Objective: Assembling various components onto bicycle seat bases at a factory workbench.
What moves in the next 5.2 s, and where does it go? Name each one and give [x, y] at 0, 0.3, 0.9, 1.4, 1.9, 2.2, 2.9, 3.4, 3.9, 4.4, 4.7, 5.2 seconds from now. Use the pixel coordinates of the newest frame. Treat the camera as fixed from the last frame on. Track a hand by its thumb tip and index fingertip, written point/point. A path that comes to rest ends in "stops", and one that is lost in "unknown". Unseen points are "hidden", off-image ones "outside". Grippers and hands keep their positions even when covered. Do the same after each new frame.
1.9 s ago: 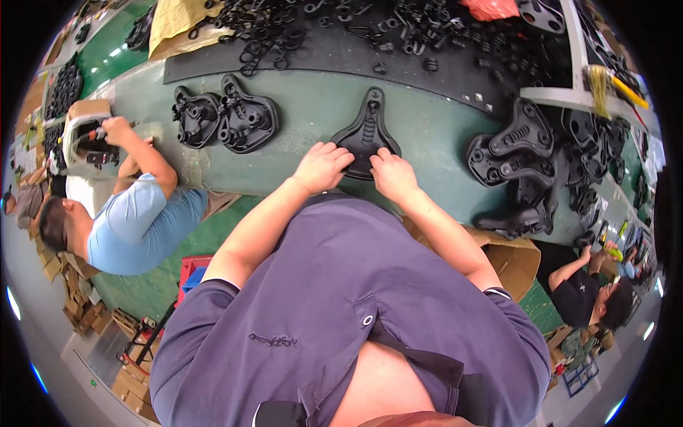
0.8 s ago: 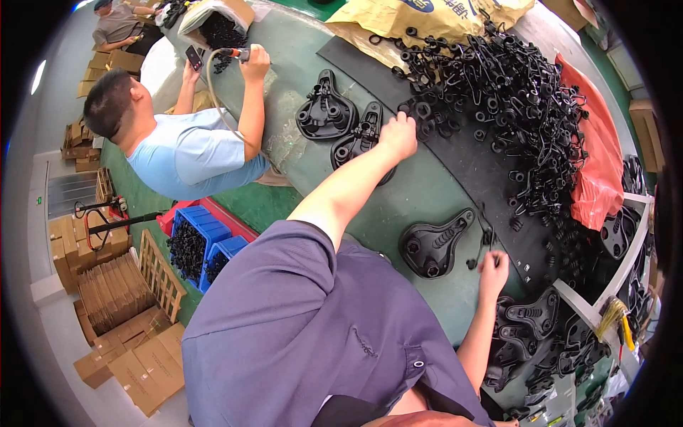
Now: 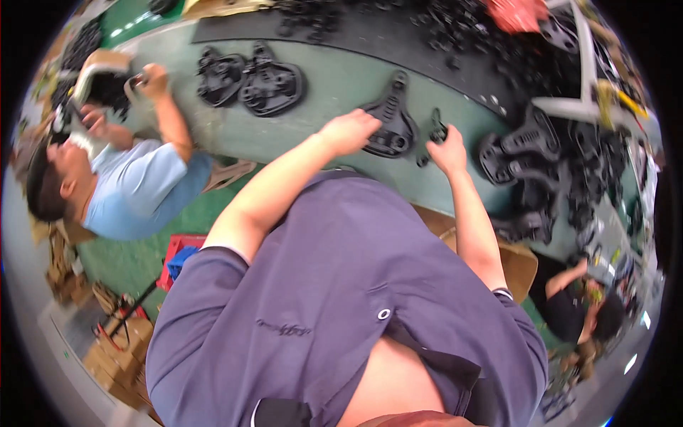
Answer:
black bicycle seat base: [388, 121] [388, 121] [391, 122] [388, 108] [388, 116] [345, 116] [275, 115] [284, 105] stops
black bicycle seat base: [531, 136] [531, 136] [531, 136] [531, 136] [531, 136] [531, 136] [536, 139] [407, 119] [376, 125] [389, 117] [389, 117] [373, 123]
black wire seat rail with clamp: [435, 135] [440, 134] [411, 97] [387, 109] [393, 106] [346, 109] [273, 106] [276, 101] stops
black coil spring: hidden hidden hidden hidden hidden hidden hidden hidden [501, 77] [458, 99] [388, 124] [351, 139]
black coil spring: hidden hidden hidden hidden hidden hidden hidden hidden [510, 84] [467, 113] [410, 131] [387, 146]
left hand: [364, 143]/[373, 127] [363, 145]/[374, 127] [369, 146]/[373, 127] [387, 108]/[371, 90] [378, 98]/[368, 103] [322, 115]/[315, 105] [245, 109]/[241, 107] [339, 89]/[335, 75] [351, 126]/[351, 108] [391, 109]/[391, 101] [387, 112]/[393, 114] [352, 151]/[354, 142]
right hand: [433, 142]/[448, 126] [439, 118]/[436, 126] [397, 100]/[411, 102] [383, 115]/[408, 95] [402, 106]/[420, 98] [481, 137]/[497, 133] [516, 140]/[524, 156] [469, 115]/[472, 106] [496, 79]/[514, 87] [470, 102]/[461, 92] [415, 120]/[401, 115] [383, 155]/[381, 152]

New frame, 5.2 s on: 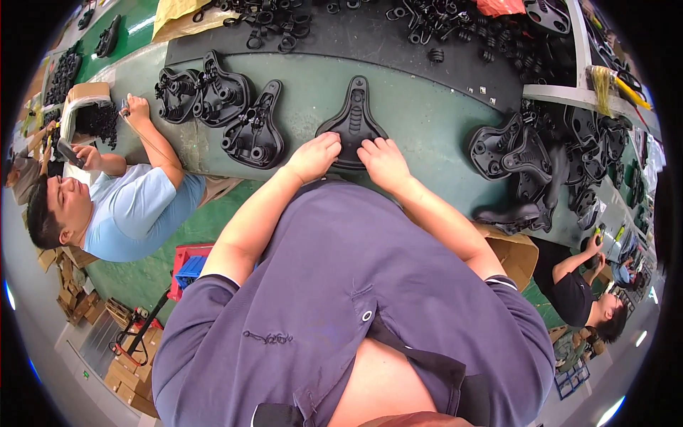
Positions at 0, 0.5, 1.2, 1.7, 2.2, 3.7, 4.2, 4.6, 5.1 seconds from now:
black wire seat rail with clamp: hidden hidden [449, 61] [453, 52] [462, 146] [398, 131] [345, 127] [352, 119] [351, 113]
black double-ring bracket: hidden [287, 46] [322, 88] [326, 94] [330, 106] [353, 150] [351, 149] hidden hidden
left hand: [334, 160]/[335, 151] [296, 49]/[281, 46] [320, 103]/[309, 103] [316, 92]/[321, 85] [329, 113]/[322, 104] [354, 154]/[360, 158] [350, 152]/[356, 157] [329, 155]/[323, 155] [350, 123]/[333, 110]
right hand: [367, 160]/[364, 157] [425, 58]/[437, 55] [462, 64]/[460, 77] [459, 66]/[459, 84] [477, 142]/[475, 156] [392, 111]/[386, 117] [347, 117]/[369, 110] [339, 131]/[368, 102] [340, 129]/[369, 103]

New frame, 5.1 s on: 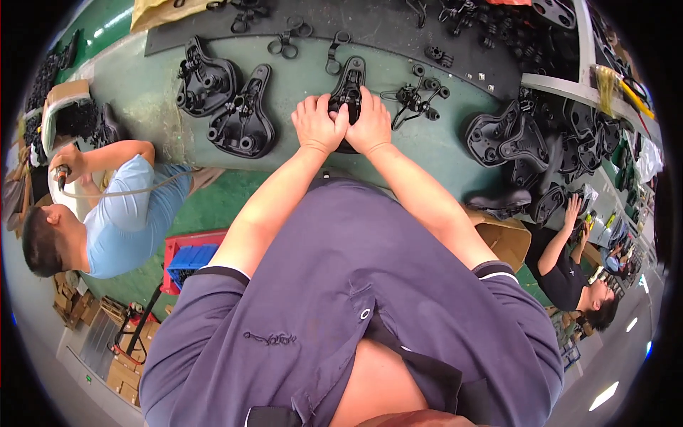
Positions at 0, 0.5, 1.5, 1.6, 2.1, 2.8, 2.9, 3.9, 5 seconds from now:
black bicycle seat base: [346, 107] [337, 119] [244, 94] stops
black bicycle seat base: [525, 142] [521, 139] [400, 101] [356, 129] [350, 115] [345, 105] [344, 104] [353, 103] [347, 111]
black wire seat rail with clamp: [347, 100] [333, 107] [232, 86] stops
black wire seat rail with clamp: [413, 100] [413, 100] [413, 100] [413, 100] [413, 100] [413, 100] [413, 100] [410, 99] [382, 97]
black coil spring: [432, 52] [432, 52] [432, 52] [432, 52] [426, 55] [326, 124] [325, 123] hidden [324, 126]
black coil spring: [445, 60] [445, 60] [445, 60] [445, 60] [436, 61] [364, 129] stops
left hand: [344, 110]/[326, 97] [313, 122]/[305, 125] [259, 122]/[267, 125] [291, 104]/[289, 103] [331, 110]/[325, 99] [333, 140]/[340, 130] [335, 137]/[340, 127] [353, 126]/[352, 108] [330, 108]/[334, 94]
right hand: [334, 117]/[364, 90] [498, 133]/[516, 141] [438, 133]/[437, 117] [417, 95]/[418, 81] [423, 62]/[432, 51] [359, 138]/[359, 126] [358, 137]/[360, 128] [419, 115]/[410, 98] [430, 114]/[437, 83]

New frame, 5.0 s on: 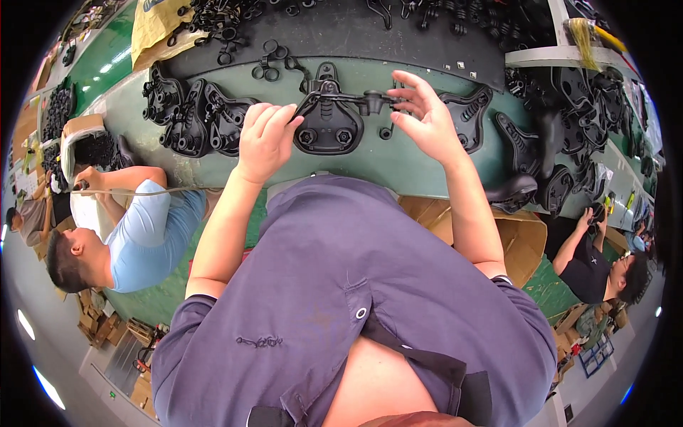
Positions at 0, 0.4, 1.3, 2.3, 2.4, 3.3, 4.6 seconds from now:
black bicycle seat base: [328, 120] [328, 120] [328, 120] [328, 120] [328, 120] [328, 120] [323, 104]
black wire seat rail with clamp: [339, 100] [336, 99] [405, 94] [427, 51] [427, 57] stops
black wire seat rail with clamp: hidden hidden [362, 72] [363, 80] [369, 87] [395, 123] [322, 99]
black double-ring bracket: [300, 74] [300, 74] hidden hidden hidden [299, 101] hidden
left hand: [296, 119]/[293, 106] [300, 129]/[294, 117] [365, 66]/[360, 56] [332, 54]/[338, 51] [334, 57]/[340, 53] [303, 106]/[294, 92] [324, 104]/[309, 102]
right hand: [395, 108]/[400, 76] [373, 130]/[376, 88] [400, 91]/[408, 93] [428, 59]/[423, 60] [411, 62]/[376, 75] [382, 127]/[398, 118] [310, 115]/[331, 84]

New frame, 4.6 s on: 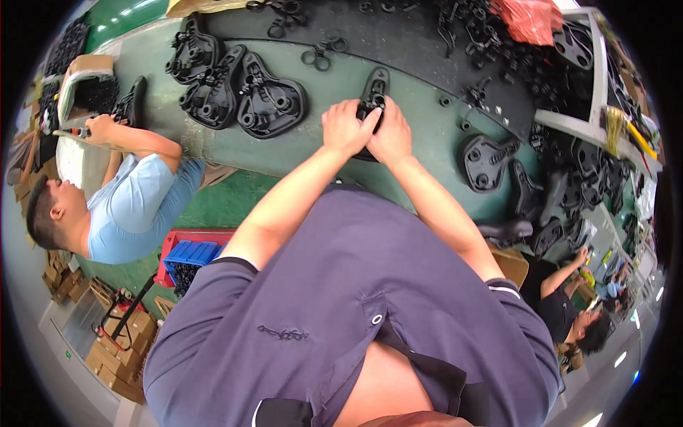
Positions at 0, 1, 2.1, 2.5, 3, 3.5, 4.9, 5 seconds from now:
black bicycle seat base: [371, 112] [333, 119] [245, 99] [259, 92] stops
black bicycle seat base: [487, 161] [489, 161] [416, 116] [416, 116] [416, 116] [397, 125] stops
black wire seat rail with clamp: [475, 96] [475, 96] [475, 96] [475, 96] [475, 96] [475, 96] [452, 156] [454, 159]
black wire seat rail with clamp: [371, 107] [326, 106] [236, 90] [248, 81] stops
pair of black coil springs: hidden hidden hidden [509, 69] [414, 135] [387, 144] stops
black double-ring bracket: hidden hidden [329, 51] [329, 51] [329, 51] [329, 51] [387, 141] [388, 146]
left hand: [375, 114]/[358, 105] [310, 128]/[305, 125] [218, 105]/[216, 104] [291, 91]/[292, 84] [400, 142]/[416, 130] [369, 149]/[377, 135] [380, 133]/[382, 131] [377, 138]/[378, 136]
right hand: [358, 120]/[386, 96] [495, 174]/[510, 177] [501, 94]/[508, 92] [501, 71]/[516, 69] [407, 144]/[410, 124] [396, 144]/[401, 142] [444, 164]/[462, 146] [446, 162]/[458, 148]

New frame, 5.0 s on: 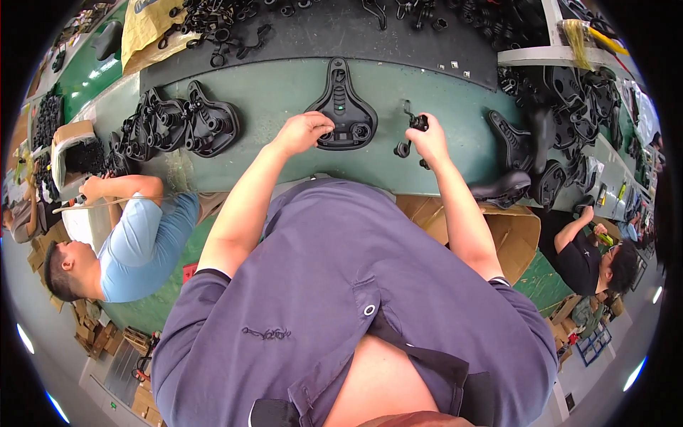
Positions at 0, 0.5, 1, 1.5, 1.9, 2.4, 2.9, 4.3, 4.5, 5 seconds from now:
black bicycle seat base: [343, 112] [343, 115] [340, 110] [340, 102] [328, 113] [254, 106] [245, 100] stops
black bicycle seat with green mark: [502, 188] [502, 188] [502, 188] [502, 188] [502, 188] [502, 188] [502, 188] [450, 153] [490, 175] [472, 166]
black wire seat rail with clamp: [416, 126] [368, 74] [338, 97] [338, 91] [322, 101] [245, 100] [237, 90] stops
left hand: [329, 129]/[331, 126] [328, 145]/[330, 123] [332, 137]/[327, 116] [338, 101]/[326, 95] [314, 123]/[308, 121] [236, 120]/[239, 124] [305, 119]/[304, 120] [330, 132]/[335, 129] [332, 123]/[340, 116] [311, 118]/[310, 101]
right hand: [410, 132]/[421, 114] [363, 59]/[361, 67] [331, 102]/[352, 87] [332, 107]/[352, 82] [393, 115]/[396, 121] [371, 159]/[378, 150] [538, 197]/[543, 197] [465, 153]/[465, 137] [505, 177]/[505, 161] [501, 110]/[503, 95]

